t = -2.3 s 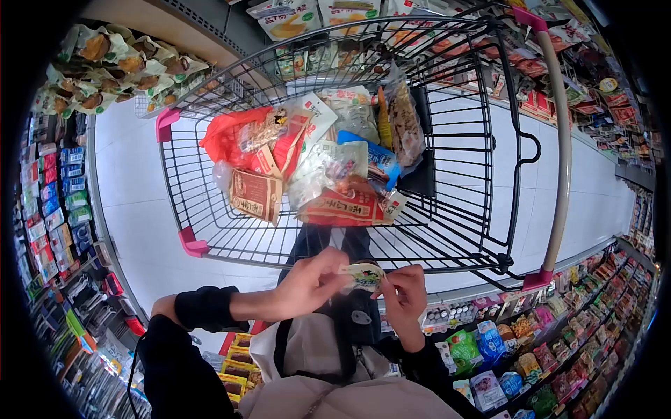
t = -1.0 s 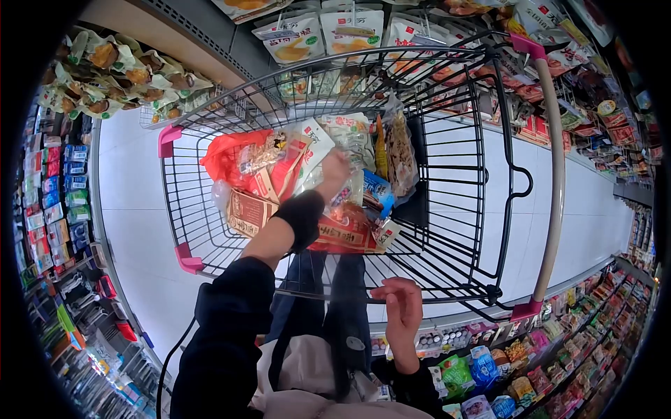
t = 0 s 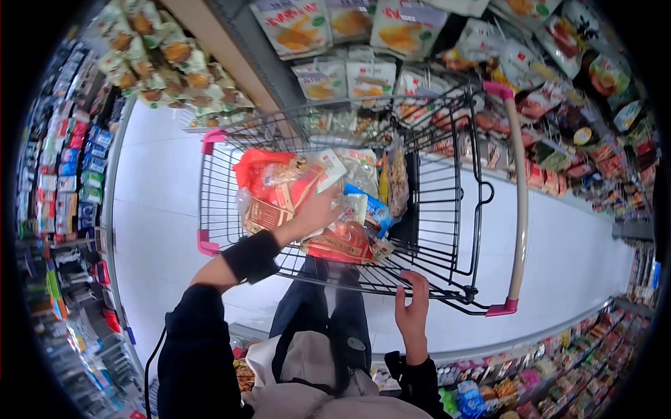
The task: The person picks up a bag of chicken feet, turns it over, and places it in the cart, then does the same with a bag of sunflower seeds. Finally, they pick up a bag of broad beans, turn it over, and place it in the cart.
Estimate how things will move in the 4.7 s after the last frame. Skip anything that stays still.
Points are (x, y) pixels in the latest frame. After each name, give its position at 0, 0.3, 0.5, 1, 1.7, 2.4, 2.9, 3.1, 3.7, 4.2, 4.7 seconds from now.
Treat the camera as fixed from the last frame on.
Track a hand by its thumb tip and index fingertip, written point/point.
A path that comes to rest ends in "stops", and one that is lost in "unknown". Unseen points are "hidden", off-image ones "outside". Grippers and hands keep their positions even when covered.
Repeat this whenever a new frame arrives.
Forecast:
shopping cart with pink corners: (351, 199) (344, 195) (340, 197) (343, 194) (326, 195) (311, 184) (312, 179) (314, 178) (309, 194) (299, 187) (299, 187)
left hand: (342, 207)/(337, 193) (262, 258)/(257, 250) (256, 272)/(252, 264) (255, 275)/(249, 265) (229, 273)/(223, 268) (208, 262)/(204, 259) (205, 260)/(201, 256) (206, 261)/(199, 248) (423, 398)/(432, 386) (528, 388)/(538, 378) (579, 316)/(581, 306)
right hand: (401, 288)/(404, 276) (395, 304)/(399, 294) (393, 302)/(399, 292) (389, 300)/(398, 296) (353, 307)/(363, 303) (320, 303)/(332, 297) (317, 301)/(328, 295) (329, 313)/(334, 298) (472, 388)/(479, 376) (530, 381)/(535, 372) (568, 333)/(570, 328)

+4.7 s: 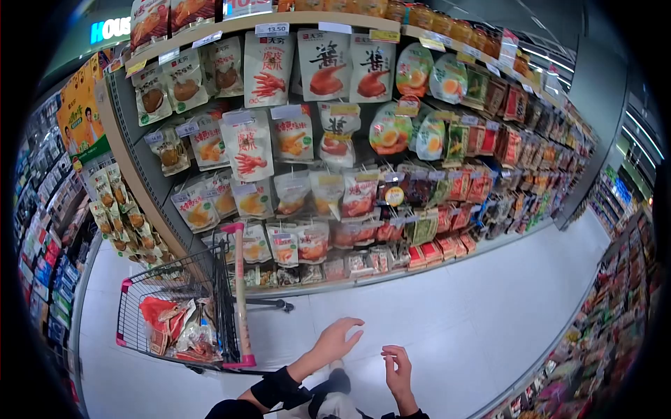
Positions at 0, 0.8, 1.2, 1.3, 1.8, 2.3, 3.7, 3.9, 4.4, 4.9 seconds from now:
white bag of chicken feet: (268, 69) (268, 69) (268, 69) (268, 69) (268, 69) (267, 70) (266, 117) (279, 144) (285, 160) (275, 142)
left hand: (360, 332)/(361, 323) (341, 253)/(340, 250) (332, 204)/(330, 201) (328, 193)/(327, 191) (297, 176)/(295, 173) (243, 67)/(239, 66) (237, 106)/(242, 113) (245, 132)/(250, 137) (254, 149)/(261, 149) (272, 157)/(277, 156)
right hand: (389, 355)/(386, 349) (371, 260)/(368, 258) (368, 215)/(365, 215) (361, 209)/(358, 209) (335, 206)/(332, 205) (321, 197)/(318, 197) (316, 199)/(314, 199) (307, 168)/(305, 160) (306, 154)/(309, 154) (279, 165)/(278, 163)

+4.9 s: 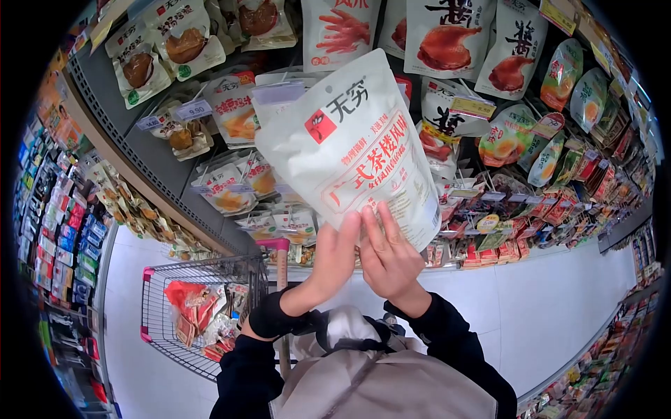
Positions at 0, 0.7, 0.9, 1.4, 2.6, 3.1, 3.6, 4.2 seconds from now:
white bag of chicken feet: (354, 155) (348, 184) (350, 188) (341, 194) (339, 201) (342, 205) (370, 195) (406, 247)
left hand: (355, 219)/(364, 206) (300, 186)/(321, 186) (301, 187)/(320, 187) (283, 193)/(307, 192) (275, 198)/(299, 193) (282, 202)/(305, 196) (316, 204)/(337, 204) (399, 306)/(398, 292)
right hand: (368, 239)/(366, 234) (423, 227)/(420, 214) (422, 233)/(417, 224) (380, 293)/(374, 267) (415, 280)/(413, 245) (414, 287)/(414, 256) (442, 259)/(440, 238) (429, 268)/(428, 263)

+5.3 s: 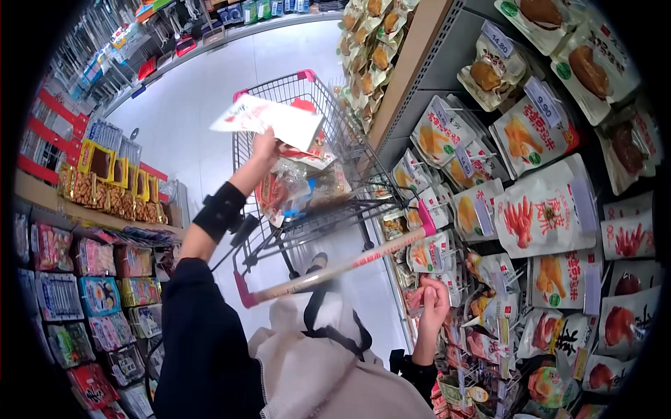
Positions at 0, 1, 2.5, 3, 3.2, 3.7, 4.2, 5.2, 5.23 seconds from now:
white bag of chicken feet: (269, 120) (296, 170) (297, 175) (297, 175) (297, 175) (297, 175) (297, 175) hidden hidden
left hand: (271, 125)/(280, 126) (297, 174)/(299, 175) (375, 300)/(379, 263) (319, 336)/(328, 307) (280, 345)/(288, 321) (314, 386)/(330, 373) outside outside outside
right hand: (429, 287)/(426, 280) (416, 269)/(416, 263) (431, 366)/(431, 357) (387, 380)/(381, 368) (358, 395)/(353, 382) outside outside outside outside

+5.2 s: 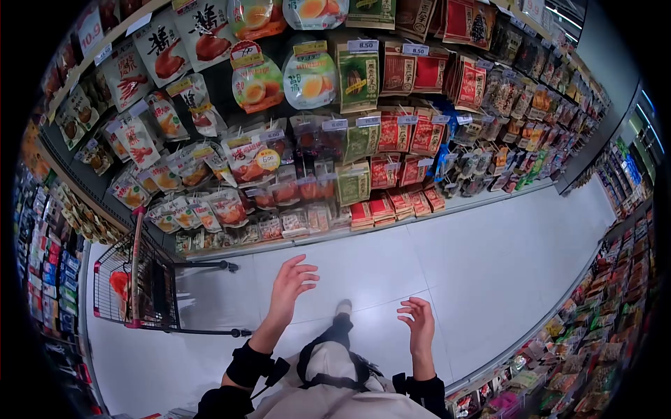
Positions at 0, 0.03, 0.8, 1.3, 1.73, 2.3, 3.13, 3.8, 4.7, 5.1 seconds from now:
red and tan bag of sunflower seeds: (471, 85) (471, 85) (471, 85) (471, 85) (471, 85) (471, 85) (471, 85) (469, 84) (481, 100) (491, 112)
left hand: (301, 274)/(304, 258) (303, 271)/(306, 255) (361, 179)/(363, 172) (390, 162)/(391, 160) (444, 148)/(440, 145) (469, 141)/(467, 140) (467, 86)/(463, 80) (467, 95)/(459, 90) (485, 116)/(478, 111) (496, 130)/(489, 122)
right hand: (429, 304)/(412, 300) (429, 301)/(413, 297) (439, 203)/(424, 205) (453, 181)/(439, 185) (491, 163)/(483, 163) (500, 162)/(495, 162) (491, 106)/(489, 104) (483, 94)/(480, 91) (498, 111)/(492, 105) (505, 121)/(499, 116)

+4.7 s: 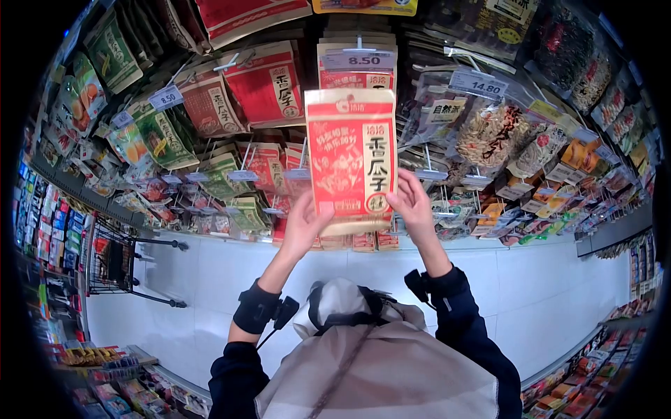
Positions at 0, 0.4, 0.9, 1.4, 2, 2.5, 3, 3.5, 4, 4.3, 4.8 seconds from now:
red and tan bag of sunflower seeds: (352, 160) (355, 198) (356, 208) (392, 189) (429, 178) (424, 196) (411, 208) (410, 205) (405, 199) (388, 202) (324, 214)
left hand: (331, 209)/(327, 189) (328, 256)/(326, 229) (328, 264)/(327, 234) (354, 252)/(348, 221) (380, 279)/(387, 260) (359, 265)/(339, 218) (387, 245)/(390, 201) (385, 244)/(364, 192) (367, 247)/(335, 194) (353, 264)/(329, 217) (308, 281)/(288, 246)
right hand: (388, 195)/(394, 168) (394, 229)/(396, 204) (396, 236)/(397, 213) (360, 288)/(392, 209) (431, 229)/(427, 202) (432, 250)/(420, 219) (417, 259)/(408, 227) (416, 254)/(409, 219) (419, 246)/(409, 219) (408, 242)/(397, 219) (354, 228)/(365, 191)

